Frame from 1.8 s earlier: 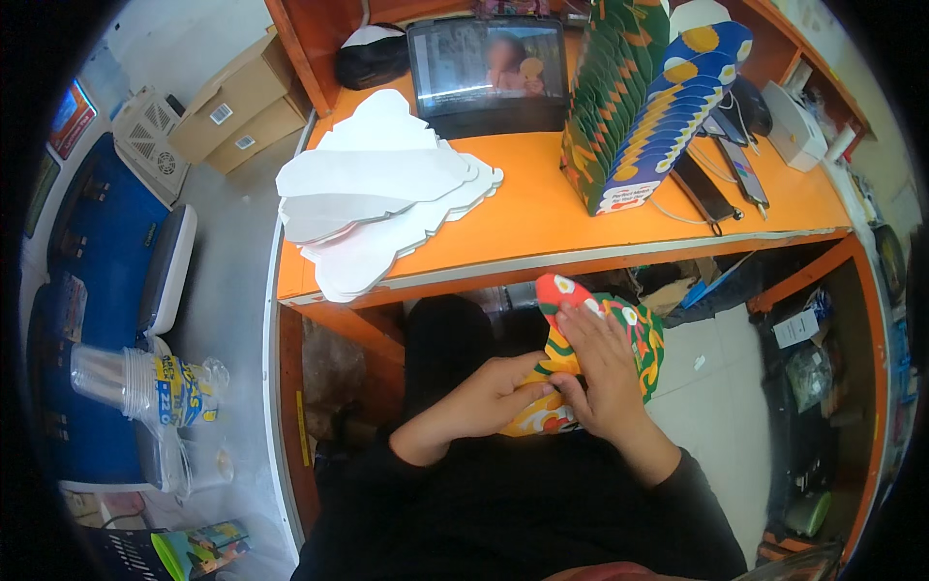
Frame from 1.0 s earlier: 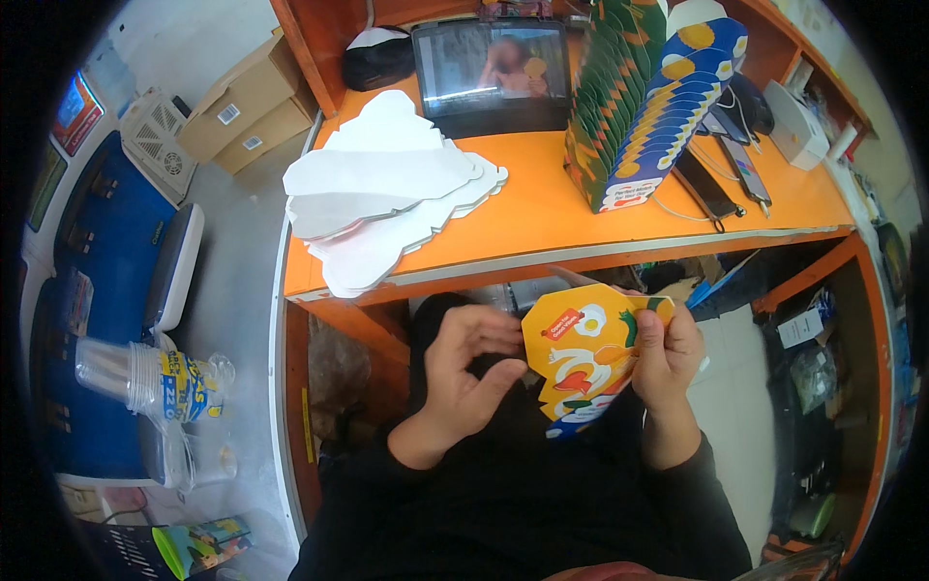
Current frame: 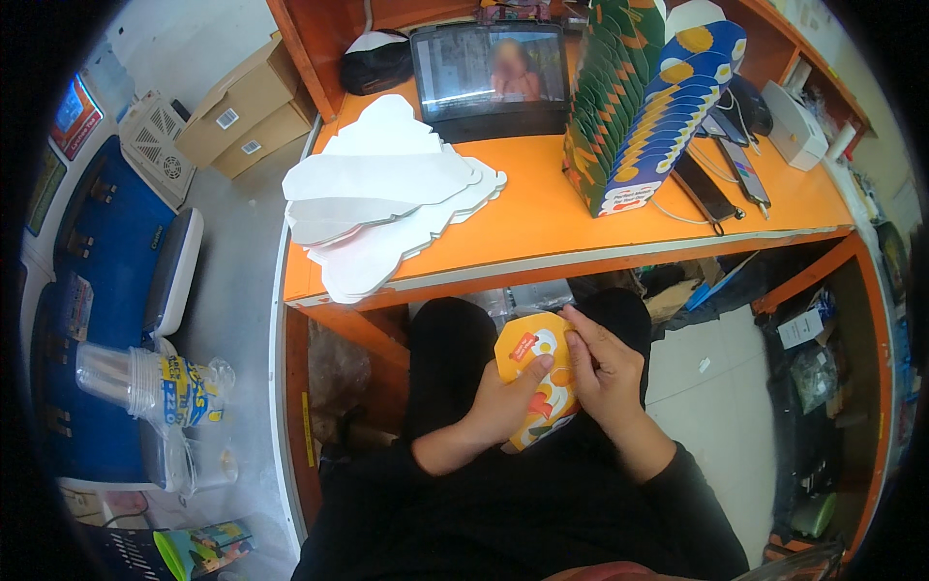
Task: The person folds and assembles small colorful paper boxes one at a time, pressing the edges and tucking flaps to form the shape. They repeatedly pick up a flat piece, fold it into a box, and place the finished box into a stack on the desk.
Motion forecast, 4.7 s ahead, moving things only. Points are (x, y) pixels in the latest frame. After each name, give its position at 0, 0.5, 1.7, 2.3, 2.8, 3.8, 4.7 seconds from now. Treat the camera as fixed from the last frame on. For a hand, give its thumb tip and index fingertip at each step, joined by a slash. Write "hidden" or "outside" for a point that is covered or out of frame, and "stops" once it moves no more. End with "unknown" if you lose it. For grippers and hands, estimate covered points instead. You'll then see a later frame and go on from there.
colorful paper box: (540, 378) (555, 386) (571, 374) (594, 325) (544, 404) (544, 357) (559, 368)
left hand: (547, 357)/(545, 347) (554, 376)/(561, 358) (578, 401)/(584, 373) (565, 411)/(585, 384) (505, 362)/(567, 361) (549, 370)/(560, 358) (575, 416)/(582, 395)
right hand: (565, 345)/(565, 314) (587, 355)/(571, 323) (609, 315)/(611, 331) (562, 384)/(572, 341) (574, 463)/(564, 455) (596, 372)/(616, 375) (621, 363)/(599, 315)

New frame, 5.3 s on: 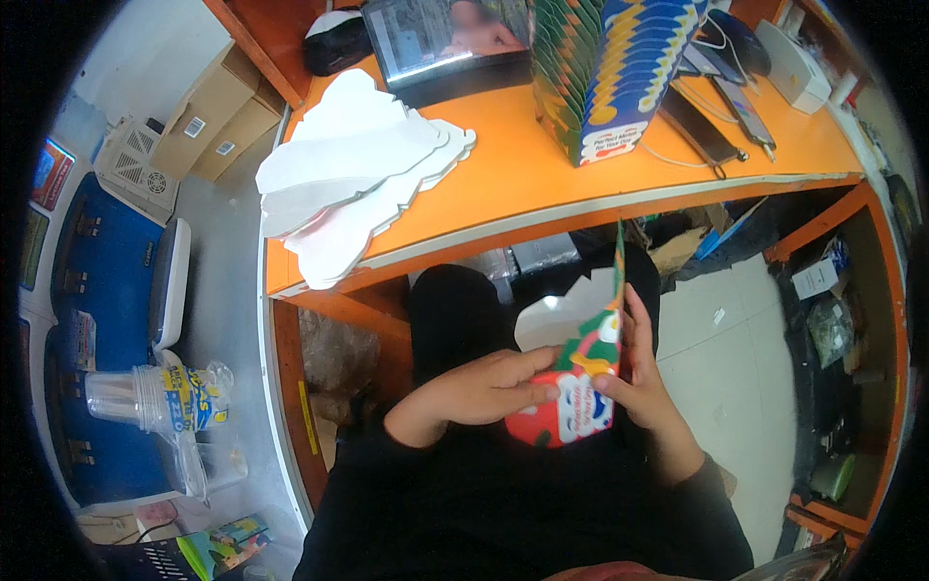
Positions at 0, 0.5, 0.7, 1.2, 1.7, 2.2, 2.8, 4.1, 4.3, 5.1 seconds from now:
colorful paper box: (578, 363) (556, 379) (557, 369) (549, 355) (552, 330) (547, 366) (560, 393) (538, 388) (535, 386) (583, 306)
left hand: (555, 392)/(572, 366) (560, 409)/(581, 395) (514, 368)/(558, 374) (548, 351)/(555, 331) (551, 344)/(563, 332) (563, 387)/(573, 373) (535, 406)/(562, 394) (558, 391)/(561, 369) (556, 408)/(563, 383) (470, 425)/(372, 280)
right hand: (595, 379)/(629, 285) (570, 392)/(563, 367) (604, 391)/(591, 391) (588, 382)/(602, 366) (578, 368)/(601, 358) (558, 376)/(564, 318) (577, 371)/(555, 343) (577, 363)/(553, 327) (563, 371)/(543, 335) (600, 394)/(640, 242)

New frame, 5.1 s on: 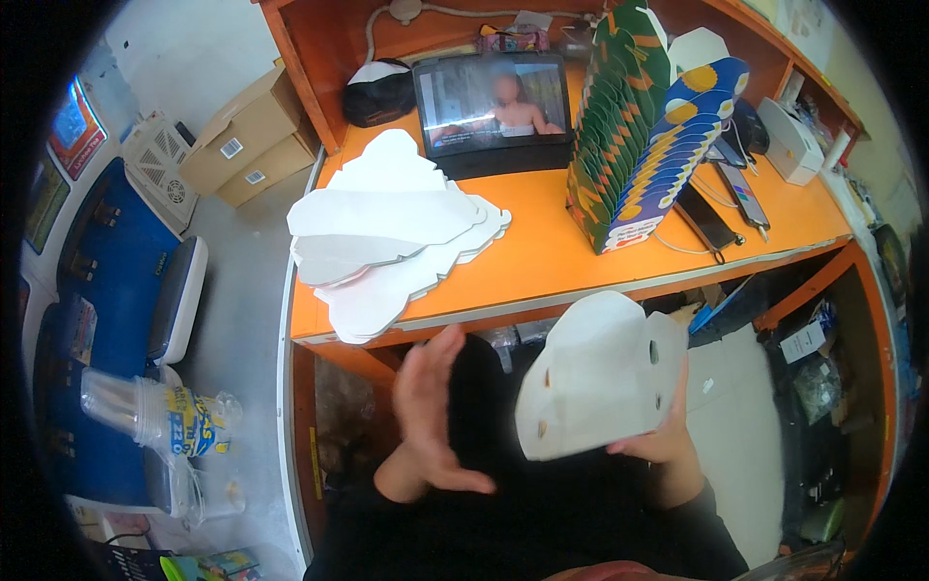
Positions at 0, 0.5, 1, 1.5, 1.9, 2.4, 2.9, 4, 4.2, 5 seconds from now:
colorful paper box: (598, 378) (567, 371) (551, 438) (661, 394) outside (708, 52) (707, 90) (698, 89) stops
colorful paper box: (388, 212) (388, 212) (388, 212) (388, 212) (388, 212) (388, 212) (388, 212) (383, 208) (385, 208) (372, 347)
stack of nested colorful boxes: (643, 142) (643, 142) (643, 142) (643, 142) (653, 136) (664, 138) (668, 162) (659, 163) stops
left hand: (497, 480)/(422, 345) (532, 403)/(482, 314) (503, 466)/(556, 381) (583, 272)/(652, 269) (662, 156)/(567, 53) (656, 177)/(603, 66) (669, 203)/(616, 81) (403, 249)/(399, 248) (404, 243)/(404, 243) (272, 424)/(231, 410)
right hand: (612, 453)/(648, 322) (587, 417)/(600, 327) (699, 432)/(657, 397) (680, 489)/(635, 422) (735, 18)/(749, 30) (707, 72)/(693, 66) (717, 105)/(712, 89) (765, 562)/(758, 547) (771, 570)/(776, 559) (617, 417)/(673, 242)

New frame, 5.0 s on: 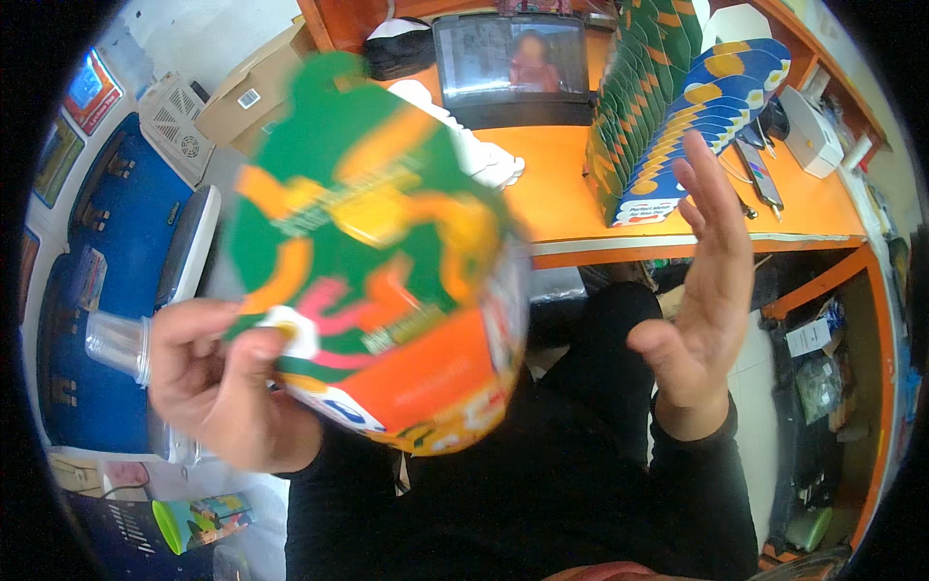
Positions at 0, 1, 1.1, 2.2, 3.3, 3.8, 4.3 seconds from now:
colorful paper box: (380, 261) (555, 358) (556, 362) (561, 339) (580, 373) (582, 371) (559, 391)
left hand: (274, 327)/(235, 314) (554, 384)/(565, 381) (556, 387)/(566, 385) (549, 327)/(571, 333) (557, 425)/(581, 402) (562, 409)/(589, 362) (567, 403)/(569, 405)
right hand: (620, 344)/(680, 179) (555, 373)/(561, 316) (557, 374)/(558, 325) (593, 372)/(611, 369) (577, 382)/(582, 309) (617, 360)/(607, 336) (579, 405)/(575, 373)

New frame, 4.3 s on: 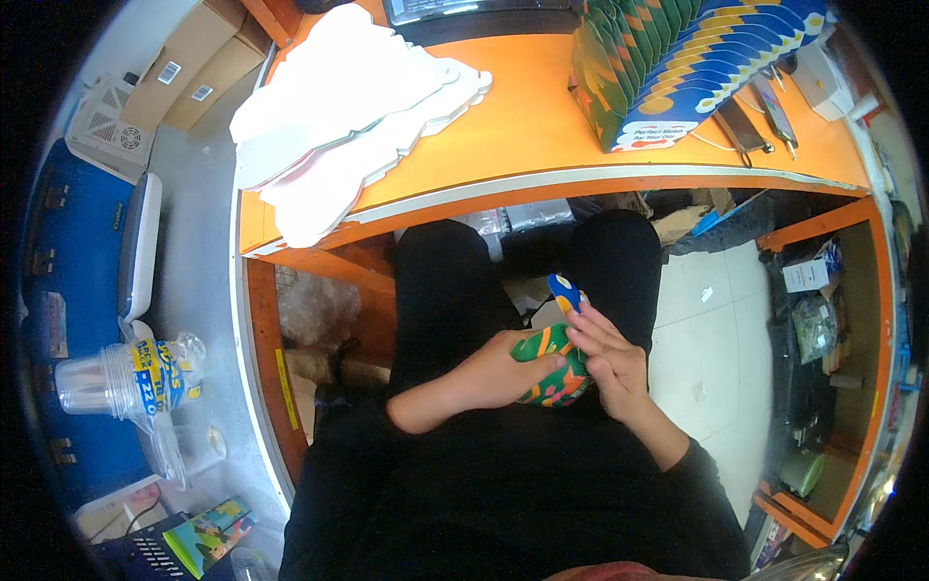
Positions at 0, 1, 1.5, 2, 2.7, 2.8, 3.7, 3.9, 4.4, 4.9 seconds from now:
colorful paper box: (552, 356) (548, 352) (545, 342) (539, 339) (569, 334) (570, 339) (553, 315) (553, 315) (561, 354) (575, 374)
left hand: (561, 360)/(563, 359) (560, 360)/(566, 338) (559, 382)/(570, 358) (558, 386)/(571, 374) (559, 380)/(577, 346) (570, 375)/(581, 349) (542, 314)/(550, 300) (543, 312)/(552, 298) (575, 366)/(582, 332) (550, 392)/(576, 381)
right hand: (575, 361)/(569, 326) (577, 345)/(558, 312) (570, 357)/(564, 302) (563, 366)/(558, 310) (572, 352)/(610, 273) (575, 350)/(596, 284) (589, 347)/(608, 346) (586, 348)/(607, 345) (562, 379)/(583, 304) (601, 357)/(577, 341)

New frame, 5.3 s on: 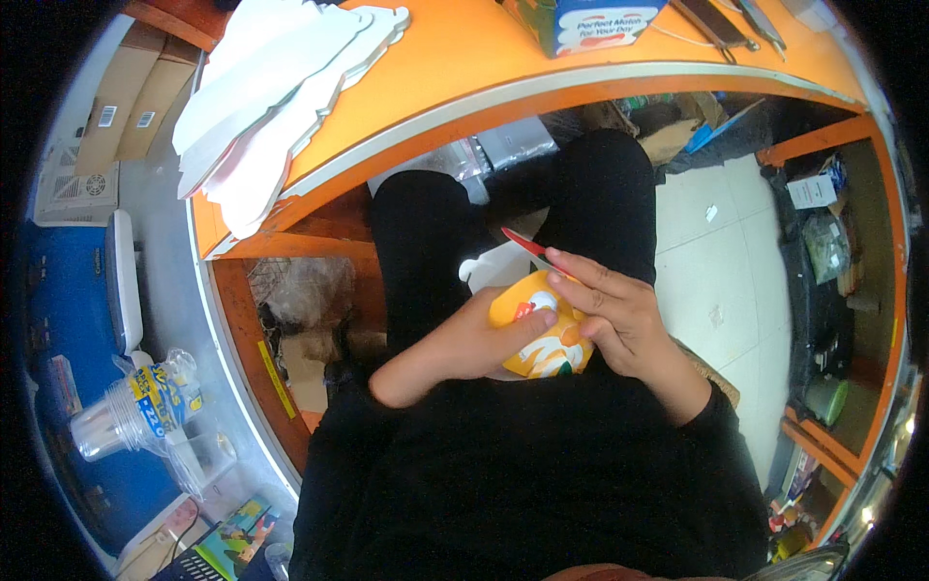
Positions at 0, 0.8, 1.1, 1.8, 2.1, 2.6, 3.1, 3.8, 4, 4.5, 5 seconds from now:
colorful paper box: (534, 312) (536, 308) (533, 300) (537, 308) (538, 310) (542, 299) (538, 301) (543, 185) (553, 182) (797, 129) hidden
stack of nested colorful boxes: (592, 22) (592, 22) (592, 22) (592, 22) (592, 22) (592, 22) (592, 22) (592, 22) (592, 22) (592, 22) outside
left hand: (551, 314)/(554, 308) (557, 310)/(561, 309) (556, 306)/(559, 302) (559, 312)/(570, 299) (557, 316)/(565, 301) (556, 303)/(564, 304) (555, 291)/(562, 285) (517, 390)/(396, 111) (520, 313)/(401, 111) unknown
right hand: (565, 319)/(550, 270) (561, 300)/(548, 254) (568, 285)/(552, 245) (568, 287)/(551, 253) (569, 303)/(548, 263) (585, 284)/(564, 249) (566, 301)/(552, 239) (602, 327)/(597, 136) (589, 319)/(587, 128) (702, 295)/(636, 151) unknown

